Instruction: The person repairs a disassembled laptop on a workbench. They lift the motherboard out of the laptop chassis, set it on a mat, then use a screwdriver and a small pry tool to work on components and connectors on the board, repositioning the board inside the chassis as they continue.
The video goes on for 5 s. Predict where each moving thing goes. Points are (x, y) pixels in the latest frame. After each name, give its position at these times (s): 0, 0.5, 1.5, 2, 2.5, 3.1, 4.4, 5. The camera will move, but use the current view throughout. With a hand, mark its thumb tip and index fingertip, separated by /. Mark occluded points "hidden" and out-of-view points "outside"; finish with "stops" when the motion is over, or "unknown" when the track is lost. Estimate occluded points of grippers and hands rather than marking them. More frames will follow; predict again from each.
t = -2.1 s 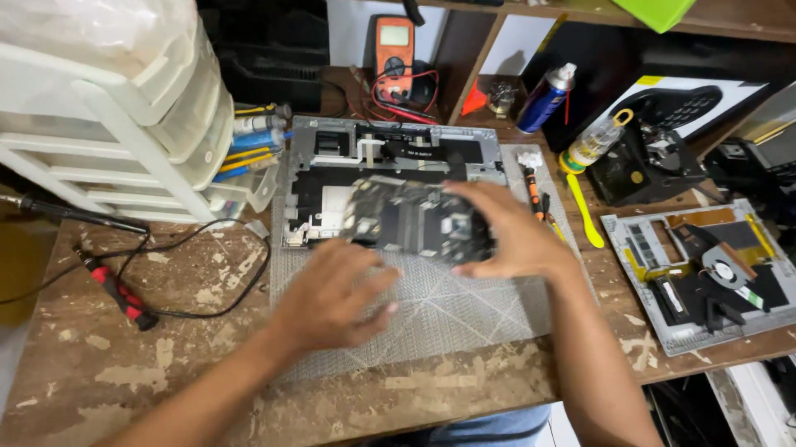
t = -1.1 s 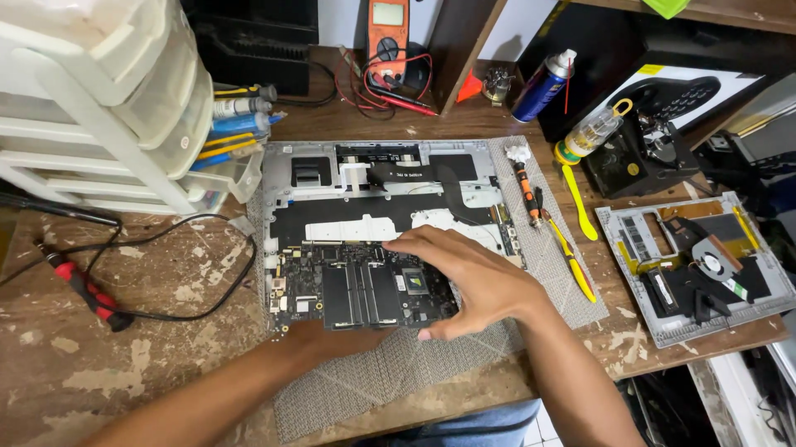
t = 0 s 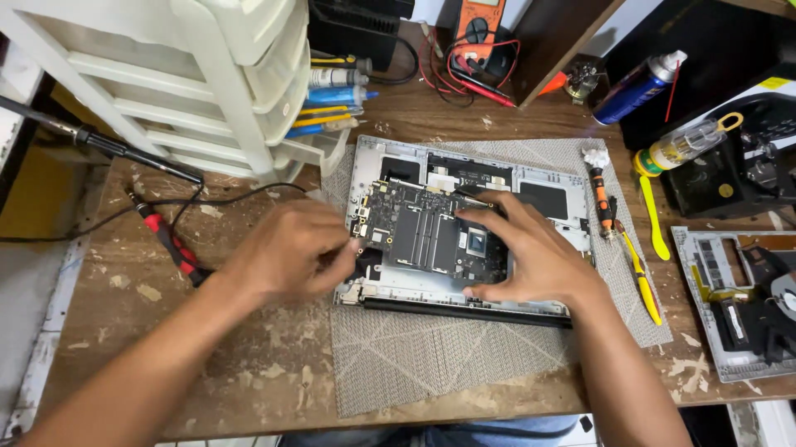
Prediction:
black laptop motherboard: (433, 236) (430, 236) (425, 255) (429, 250) (425, 252) (421, 255) (431, 255) (431, 255)
left hand: (354, 250)/(325, 269) (336, 271)/(377, 258) (364, 262)/(373, 214) (357, 266)/(377, 211) (357, 266)/(374, 212) (353, 268)/(373, 214) (377, 275)/(391, 217) (374, 279)/(402, 217)
right hand: (473, 297)/(455, 218) (466, 300)/(454, 221) (470, 317)/(451, 235) (468, 311)/(453, 232) (464, 314)/(450, 233) (458, 317)/(441, 236) (546, 254)/(534, 213) (525, 247)/(525, 226)

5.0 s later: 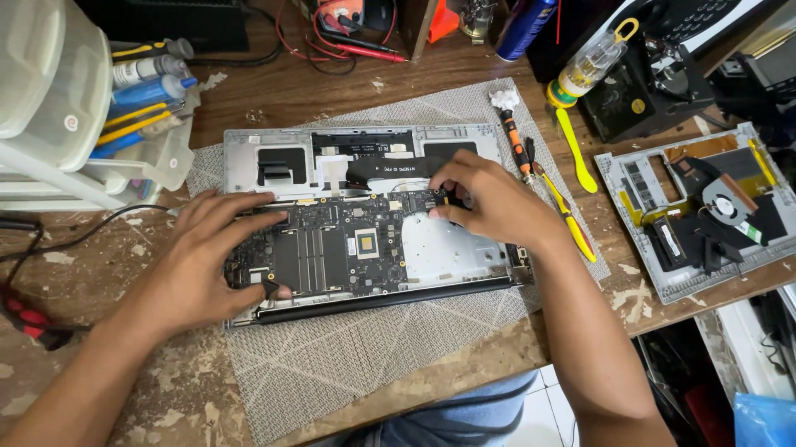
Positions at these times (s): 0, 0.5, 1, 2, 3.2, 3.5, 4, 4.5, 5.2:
black laptop motherboard: (331, 248) (330, 249) (330, 249) (331, 247) (329, 249) (328, 245) (319, 244) (319, 244) (312, 246)
left hand: (274, 289)/(283, 215) (276, 291)/(281, 216) (272, 289)/(285, 218) (278, 291)/(284, 211) (235, 244)/(247, 203) (239, 241)/(258, 203) (238, 239)/(239, 178) (233, 239)/(237, 177) (219, 234)/(226, 211)
right hand: (434, 216)/(431, 193) (428, 213)/(429, 192) (446, 172)/(448, 175) (435, 213)/(435, 194) (425, 176)/(423, 171) (429, 178)/(422, 155) (296, 198)/(288, 190) (284, 192)/(277, 188) (266, 217)/(260, 209)

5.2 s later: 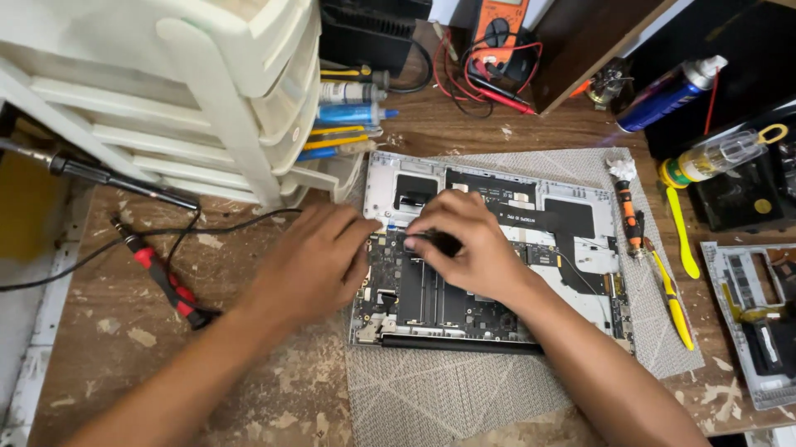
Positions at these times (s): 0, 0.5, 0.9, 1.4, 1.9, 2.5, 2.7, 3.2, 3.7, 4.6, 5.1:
left hand: (361, 252)/(375, 231) (362, 287)/(359, 253) (364, 283)/(364, 242) (365, 284)/(368, 267) (371, 308)/(368, 288) (370, 306)/(367, 291) (381, 300)/(370, 292) (370, 300)/(372, 294) (371, 301)/(379, 290) (390, 361)/(402, 284) (404, 355)/(417, 285)
right hand: (408, 244)/(408, 237) (396, 269)/(392, 242) (396, 270)/(392, 240) (394, 271)/(392, 241) (396, 272)/(389, 239) (393, 266)/(389, 238) (392, 267)/(390, 236) (392, 269)/(391, 236) (392, 268)/(391, 236) (398, 254)/(404, 228) (416, 240)/(428, 183)

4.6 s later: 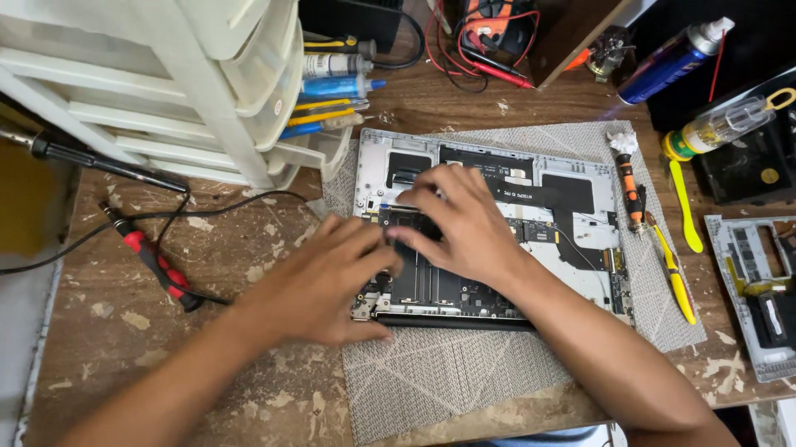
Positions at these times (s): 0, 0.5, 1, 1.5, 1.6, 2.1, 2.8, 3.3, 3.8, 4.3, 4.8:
black laptop motherboard: (443, 261) (444, 261) (452, 240) (454, 239) (453, 238) (450, 239) (450, 240) (450, 241) (475, 247) stops
open silver laptop chassis: (488, 231) (492, 233) (495, 214) (494, 212) (494, 211) (492, 211) (522, 224) stops
small yellow-handled brush: (673, 274) (673, 274) (673, 274) (673, 274) (673, 274) (673, 274) (673, 274) (673, 274) (673, 274) (673, 274) (627, 233)
left hand: (387, 339)/(398, 263) (401, 333)/(413, 264) (418, 308)/(420, 245) (411, 319)/(401, 228) (413, 319)/(402, 227) (395, 279)/(395, 279) (397, 281)/(393, 286) (386, 268)/(391, 268) (407, 258)/(422, 252) (613, 279)/(618, 275) (649, 270)/(656, 268)
right hand: (393, 233)/(398, 206) (411, 218)/(423, 159) (424, 210)/(425, 152) (425, 203)/(421, 160) (425, 201)/(421, 160) (424, 200)/(421, 160) (419, 201)/(419, 161) (419, 199)/(419, 161) (422, 204)/(423, 159) (596, 291)/(606, 259) (686, 282)/(696, 259)

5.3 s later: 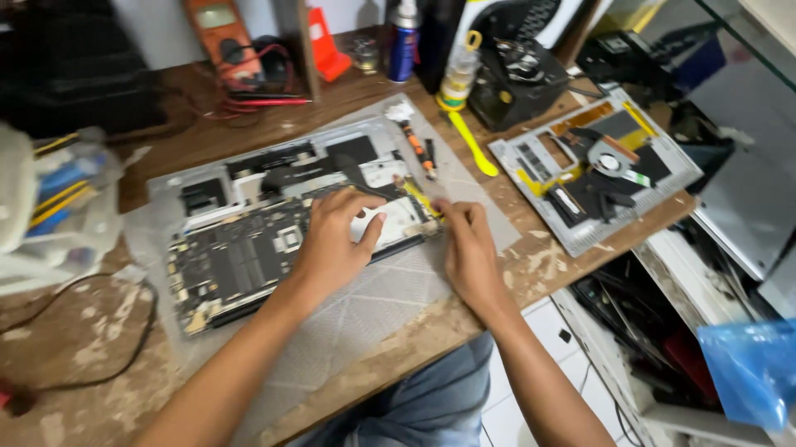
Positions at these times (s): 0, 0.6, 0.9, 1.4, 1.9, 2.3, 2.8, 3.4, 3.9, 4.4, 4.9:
small yellow-handled brush: (423, 201) (295, 246) (309, 237) (295, 272) (293, 264) (288, 271) (282, 281) (287, 278) (293, 272) (289, 273) (296, 254)
left hand: (378, 218)/(384, 204) (202, 279)/(200, 254) (199, 320)/(177, 274) (189, 318)/(178, 270) (189, 318)/(178, 269) (192, 313)/(185, 269) (190, 314)/(180, 266) (194, 314)/(181, 264) (197, 315)/(201, 297) (199, 313)/(203, 301) (192, 310)/(200, 302)
right hand: (452, 229)/(434, 200) (227, 264)/(241, 267) (227, 251)/(243, 257) (208, 293)/(233, 290) (202, 282)/(225, 285) (204, 282)/(223, 288) (204, 295)/(215, 307) (213, 294)/(222, 305) (206, 293)/(226, 294) (199, 288)/(225, 289) (209, 269)/(224, 273)

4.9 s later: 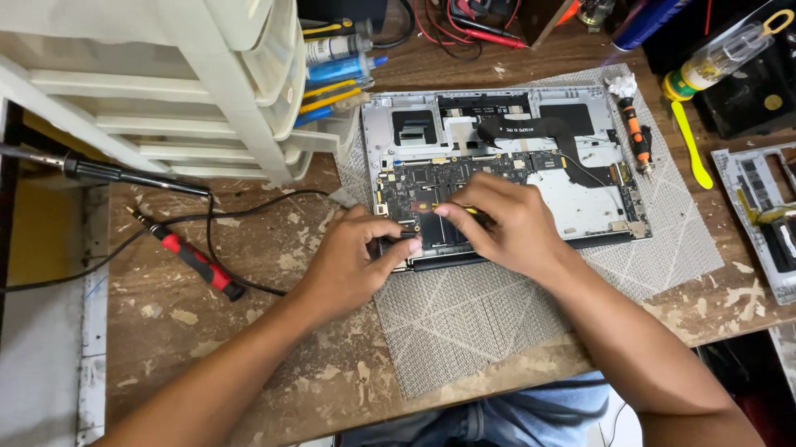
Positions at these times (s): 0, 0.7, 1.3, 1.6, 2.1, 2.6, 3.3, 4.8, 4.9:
small yellow-handled brush: (469, 211) (457, 223) (448, 235) (449, 237) (450, 239) (450, 240) (451, 238) (461, 227) (458, 231)
right hand: (440, 209)/(447, 216) (436, 224)/(442, 240) (434, 236)/(440, 256) (432, 232)/(436, 253) (432, 234)/(435, 254) (433, 236)/(437, 258) (436, 239)/(439, 258) (432, 234)/(424, 232) (432, 238)/(424, 237)

